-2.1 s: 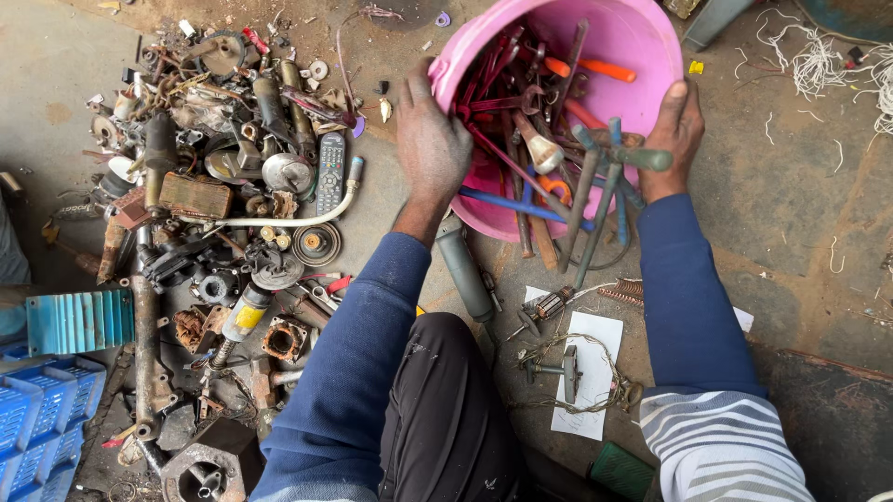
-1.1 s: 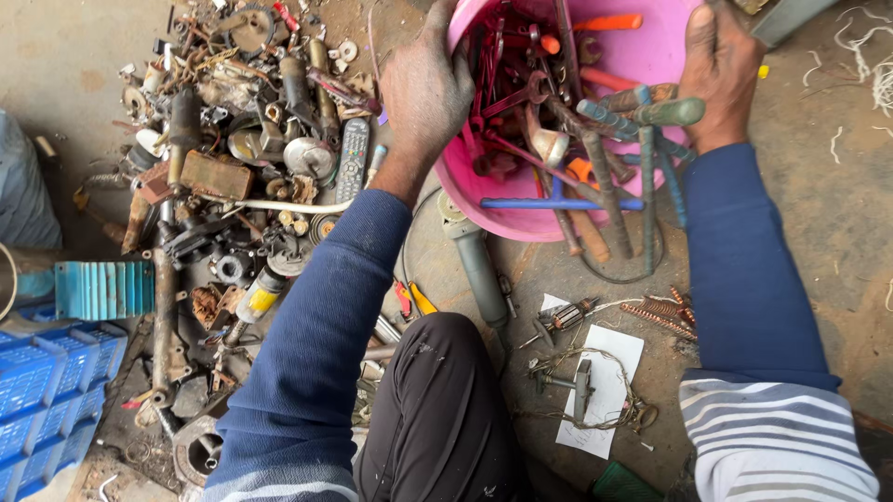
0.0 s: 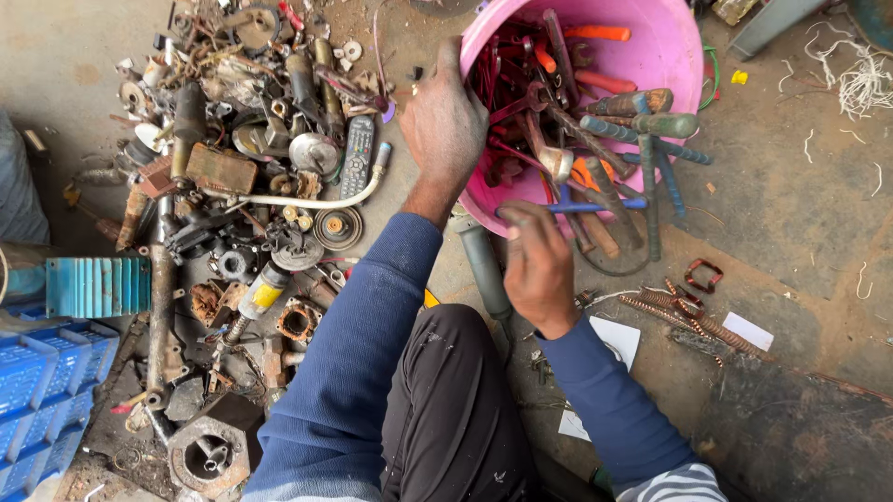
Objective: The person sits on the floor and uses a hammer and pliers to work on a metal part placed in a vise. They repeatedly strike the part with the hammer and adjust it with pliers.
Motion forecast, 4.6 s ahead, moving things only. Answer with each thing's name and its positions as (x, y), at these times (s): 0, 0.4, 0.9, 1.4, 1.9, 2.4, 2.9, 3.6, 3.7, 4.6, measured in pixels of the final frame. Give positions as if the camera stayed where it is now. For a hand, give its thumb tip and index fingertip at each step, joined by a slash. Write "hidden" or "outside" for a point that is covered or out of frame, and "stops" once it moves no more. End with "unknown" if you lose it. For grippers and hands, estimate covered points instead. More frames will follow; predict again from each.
pink plastic bucket of tools: (579, 109) (574, 112) (568, 98) (546, 92) (558, 86) (556, 90) (543, 97) (546, 77) (545, 77) (543, 89)
left hand: (461, 82)/(453, 38) (457, 86)/(446, 33) (450, 86)/(436, 46) (443, 86)/(425, 40) (443, 100)/(423, 49) (446, 95)/(432, 43) (445, 99)/(432, 49) (436, 81)/(417, 44) (434, 77)/(416, 42) (442, 102)/(427, 59)
right hand: (513, 223)/(504, 209) (509, 215)/(500, 189) (490, 61)/(504, 38) (476, 127)/(466, 105) (458, 72)/(454, 34) (489, 72)/(499, 42) (486, 59)/(493, 44) (465, 49)/(466, 15) (465, 42)/(470, 21) (495, 49)/(500, 25)

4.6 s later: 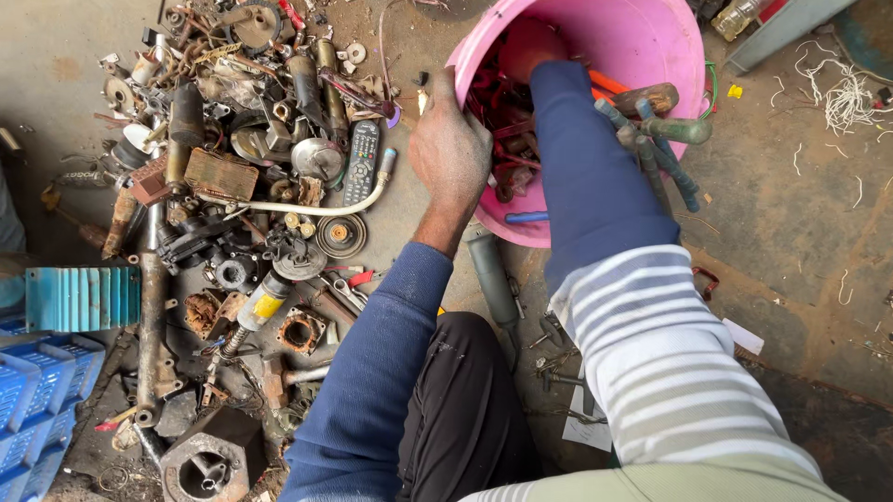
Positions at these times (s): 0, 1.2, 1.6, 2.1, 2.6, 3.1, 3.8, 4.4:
pink plastic bucket of tools: (576, 109) (586, 118) (588, 110) (583, 110) (572, 101) (557, 80) (391, 224) (391, 224)
small metal socket: hidden hidden hidden hidden hidden hidden (258, 246) outside
left hand: (463, 116)/(452, 75) (473, 126)/(457, 79) (472, 112)/(455, 72) (470, 104)/(454, 74) (464, 99)/(445, 76) (460, 129)/(404, 76) outside outside
right hand: (506, 69)/(510, 47) (507, 24)/(511, 21) (507, 23)/(518, 19) (542, 24)/(558, 17) (503, 210)/(500, 200) (508, 144)/(504, 127) (264, 258)/(250, 246) (217, 491)/(209, 463)

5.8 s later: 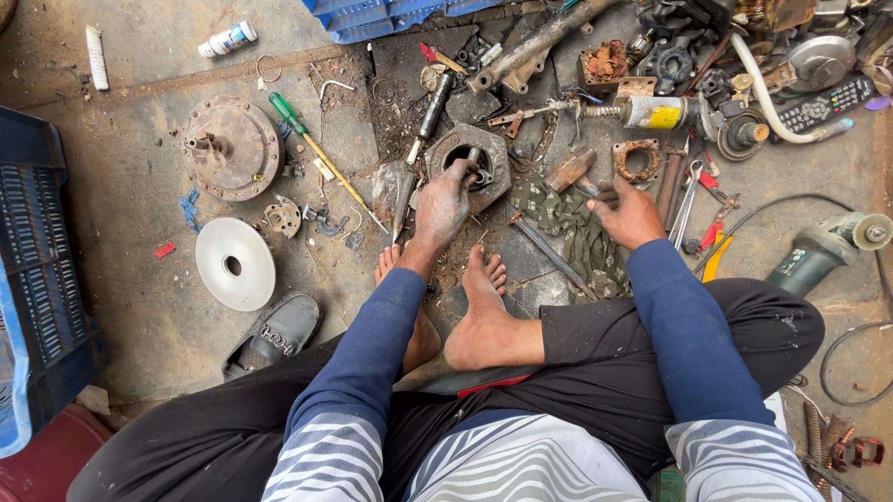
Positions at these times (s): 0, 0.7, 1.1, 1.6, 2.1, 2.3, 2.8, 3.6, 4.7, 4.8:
metal-handled hammer: (597, 192) (605, 194) (617, 189) (534, 180) (526, 194) (522, 198) (517, 212) (525, 202) (519, 210) (519, 209)
left hand: (473, 177)/(471, 168) (480, 179)/(479, 166) (481, 185)/(481, 171) (477, 191)/(481, 174) (480, 194)/(483, 174) stops
right hand: (591, 204)/(604, 188) (602, 214)/(624, 196) (616, 199)/(625, 185) (536, 203)/(547, 186) (535, 214)/(534, 177) (535, 225)/(533, 178) (523, 231)/(514, 191) (535, 228)/(531, 183) (532, 231)/(520, 191) (532, 231)/(521, 191)

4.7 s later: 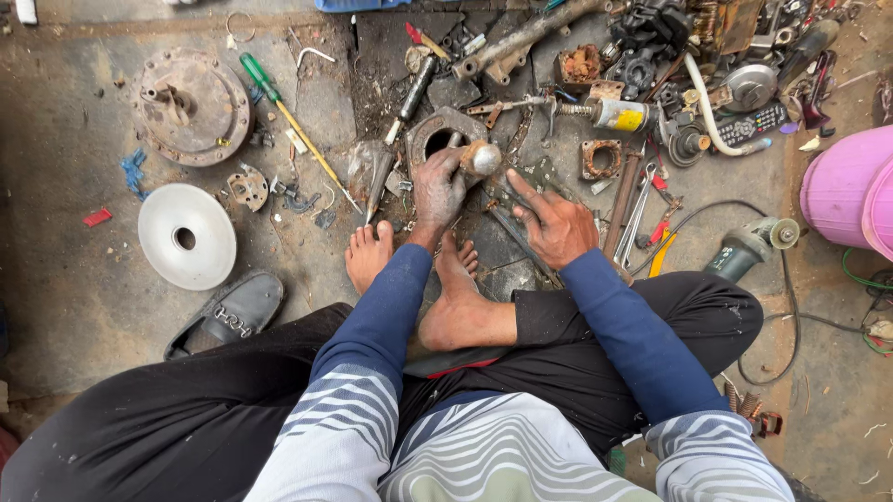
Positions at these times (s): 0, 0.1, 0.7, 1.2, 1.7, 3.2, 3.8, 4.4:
metal-handled hammer: (508, 188) (508, 187) (514, 174) (513, 190) (511, 196) (508, 178) (554, 189) (550, 219)
small metal part with shaft: hidden hidden hidden hidden hidden hidden (428, 128) (451, 129)
left hand: (460, 170)/(466, 146) (465, 169)/(467, 143) (463, 164)/(466, 139) (473, 158)/(467, 136) (474, 159)/(468, 139) (468, 164)/(468, 137) (395, 109)/(421, 112) (407, 106)/(451, 99)
right hand: (516, 211)/(509, 169) (515, 211)/(510, 170) (515, 204)/(516, 163) (518, 216)/(515, 178) (508, 212)/(500, 178) (516, 203)/(510, 160) (547, 190)/(560, 188) (530, 218)/(550, 201)

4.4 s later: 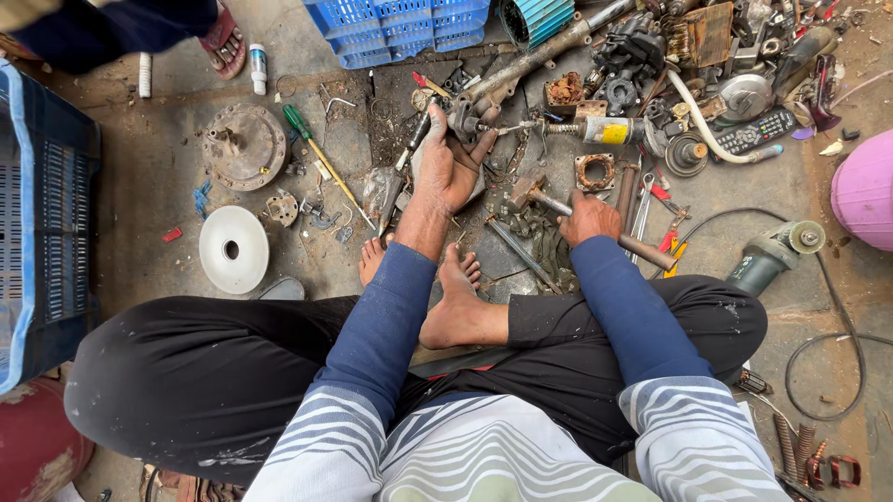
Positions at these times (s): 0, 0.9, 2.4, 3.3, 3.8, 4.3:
metal-handled hammer: (579, 219) (616, 243) (616, 243) (570, 204) (575, 205) (568, 176)
small metal part with shaft: (467, 123) (530, 207) (521, 191) (444, 164) (431, 164) (447, 173)
small metal socket: hidden (546, 195) (542, 181) (445, 156) (433, 158) (454, 166)
left hand: (431, 107)/(466, 100) (541, 213)/(530, 206) (533, 200)/(516, 184) (462, 169)/(444, 150) (448, 169)/(434, 149) (458, 180)/(449, 160)
right hand: (560, 219)/(577, 202) (540, 200)/(537, 194) (554, 170)/(545, 180) (564, 209)/(583, 193) (569, 214)/(584, 206) (558, 180)/(573, 181)

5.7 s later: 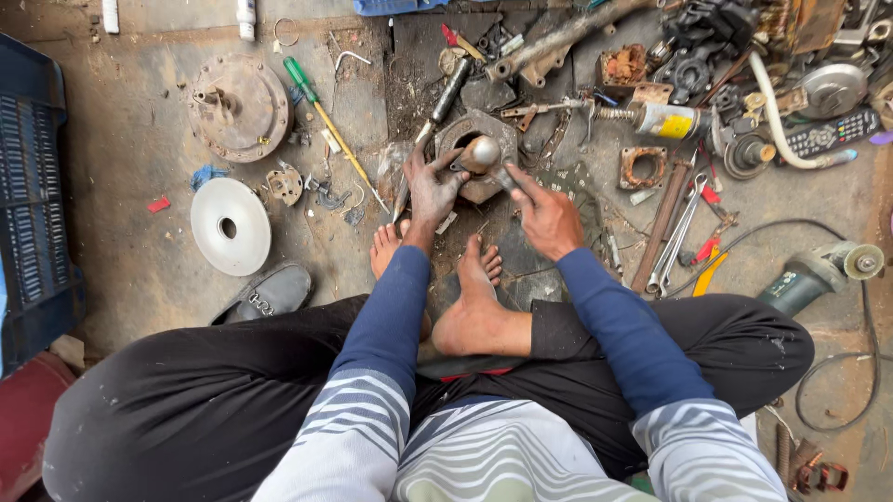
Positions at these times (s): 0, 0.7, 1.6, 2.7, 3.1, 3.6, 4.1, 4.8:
metal-handled hammer: (511, 184) (588, 218) (604, 235) stops
small metal part with shaft: (458, 165) (488, 129) hidden (847, 243) (586, 202) (573, 225) (560, 185) (450, 163)
left hand: (473, 170)/(458, 145) (497, 151)/(489, 115) (483, 196)/(485, 174) (855, 279)/(861, 226) (588, 213)/(611, 175) (581, 231)/(576, 205) (566, 206)/(546, 173) (471, 188)/(436, 139)
right hand: (514, 189)/(508, 163) (573, 213)/(586, 202) (500, 227)/(504, 210) (840, 239)/(859, 223) (785, 233)/(786, 232) (752, 270)/(764, 262) (659, 264)/(675, 252) (579, 266)/(583, 245)

